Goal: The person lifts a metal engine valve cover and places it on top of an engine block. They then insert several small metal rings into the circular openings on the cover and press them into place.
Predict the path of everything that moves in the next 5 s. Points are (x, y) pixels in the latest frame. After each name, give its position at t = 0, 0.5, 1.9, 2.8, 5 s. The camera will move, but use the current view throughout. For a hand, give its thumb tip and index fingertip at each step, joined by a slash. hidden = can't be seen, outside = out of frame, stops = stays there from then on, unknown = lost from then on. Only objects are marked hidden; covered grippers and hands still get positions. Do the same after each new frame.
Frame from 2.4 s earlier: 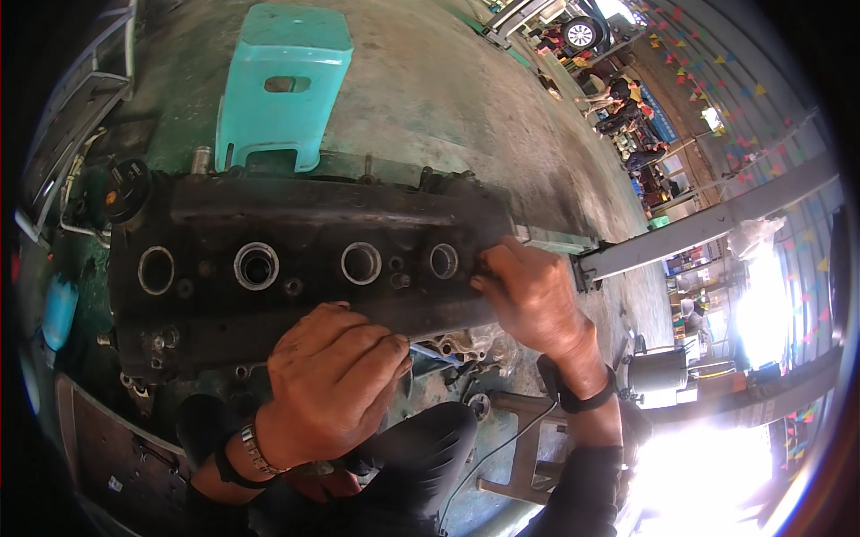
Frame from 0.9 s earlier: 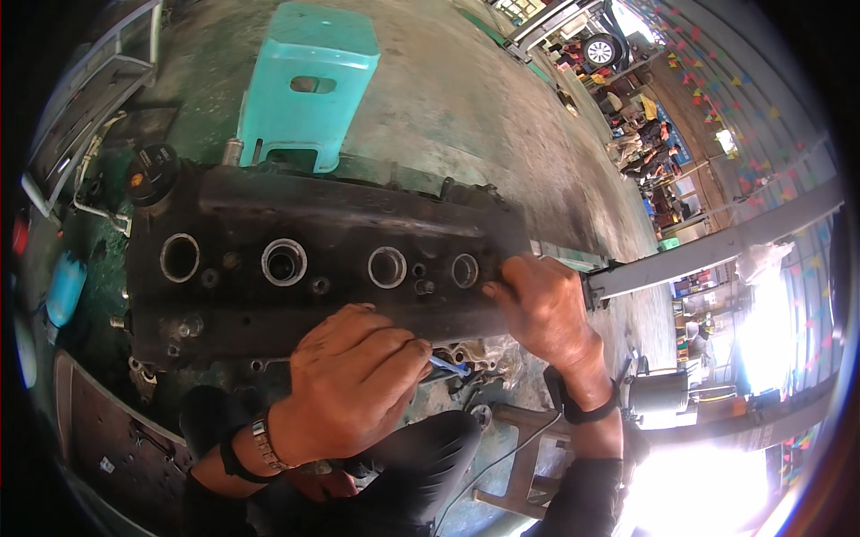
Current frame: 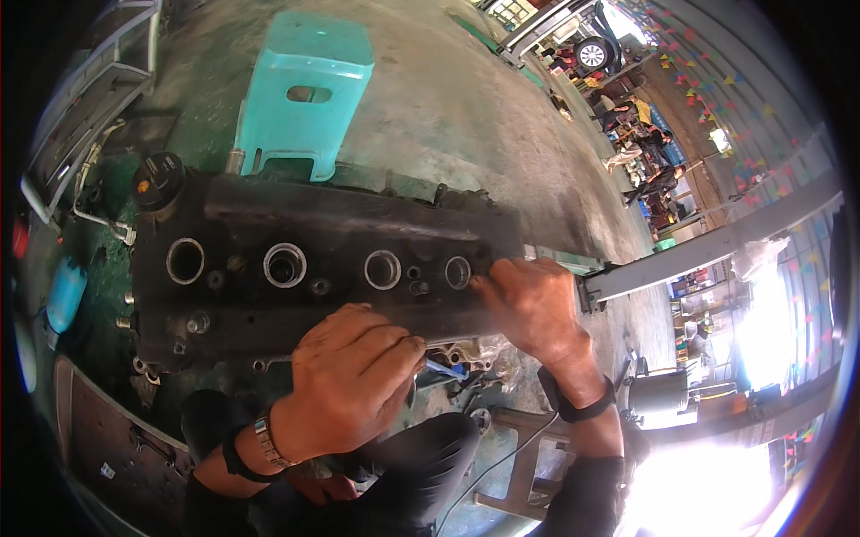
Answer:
left hand: (415, 361)/(417, 348) (417, 359)/(416, 345) (177, 420)/(162, 403) (220, 492)/(220, 492) (180, 450)/(181, 460)
right hand: (483, 282)/(503, 287) (490, 295)/(505, 286) (500, 241)/(506, 220) (496, 254)/(510, 243) (481, 274)/(509, 268)

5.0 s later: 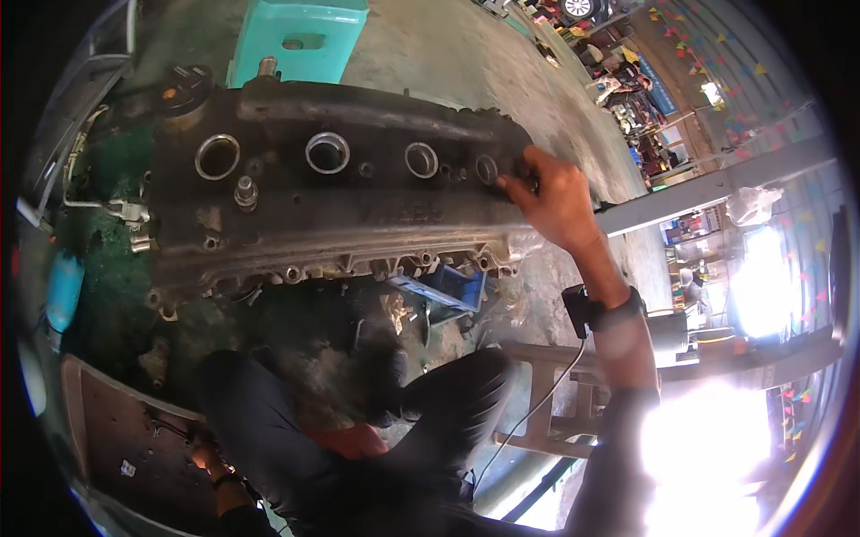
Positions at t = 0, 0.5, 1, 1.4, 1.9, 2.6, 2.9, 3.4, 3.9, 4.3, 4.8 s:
small dark metal bolt: hidden hidden (118, 321) (361, 166) (343, 159) (340, 168) (344, 168) (342, 168) hidden hidden hidden
left hand: (197, 429)/(199, 439) (182, 422)/(183, 419) (108, 307)/(101, 294) (344, 184)/(353, 156) (341, 166)/(348, 142) (335, 176)/(343, 154) (337, 177)/(347, 157) (335, 178)/(341, 158) (331, 173)/(337, 156) (325, 170)/(327, 153) (331, 168)/(336, 156)
right hand: (502, 181)/(529, 175) (502, 179)/(527, 176) (490, 183)/(515, 176) (483, 178)/(509, 171) (475, 177)/(498, 167) (477, 176)/(499, 167) (477, 177)/(498, 166) (474, 178)/(498, 165) stops

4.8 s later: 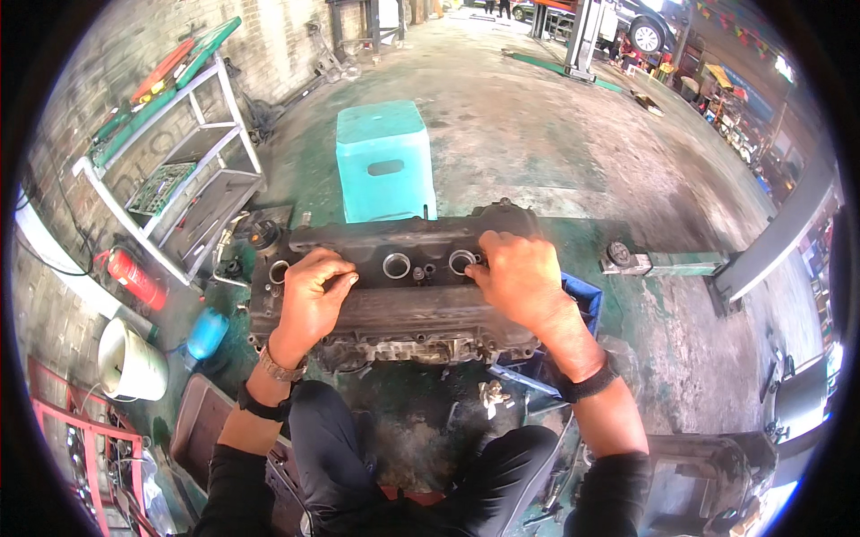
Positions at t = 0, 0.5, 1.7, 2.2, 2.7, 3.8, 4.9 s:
left hand: (352, 277)/(351, 269) (350, 281)/(355, 270) (361, 276)/(347, 229) (361, 276)/(351, 232) (358, 275)/(350, 240) (349, 257)/(344, 233) (343, 263)/(340, 238)
right hand: (472, 271)/(492, 256) (472, 271)/(492, 255) (380, 285)/(371, 278) (374, 278)/(362, 274) (369, 277)/(367, 274) (380, 269)/(381, 267) (387, 270)/(383, 262)

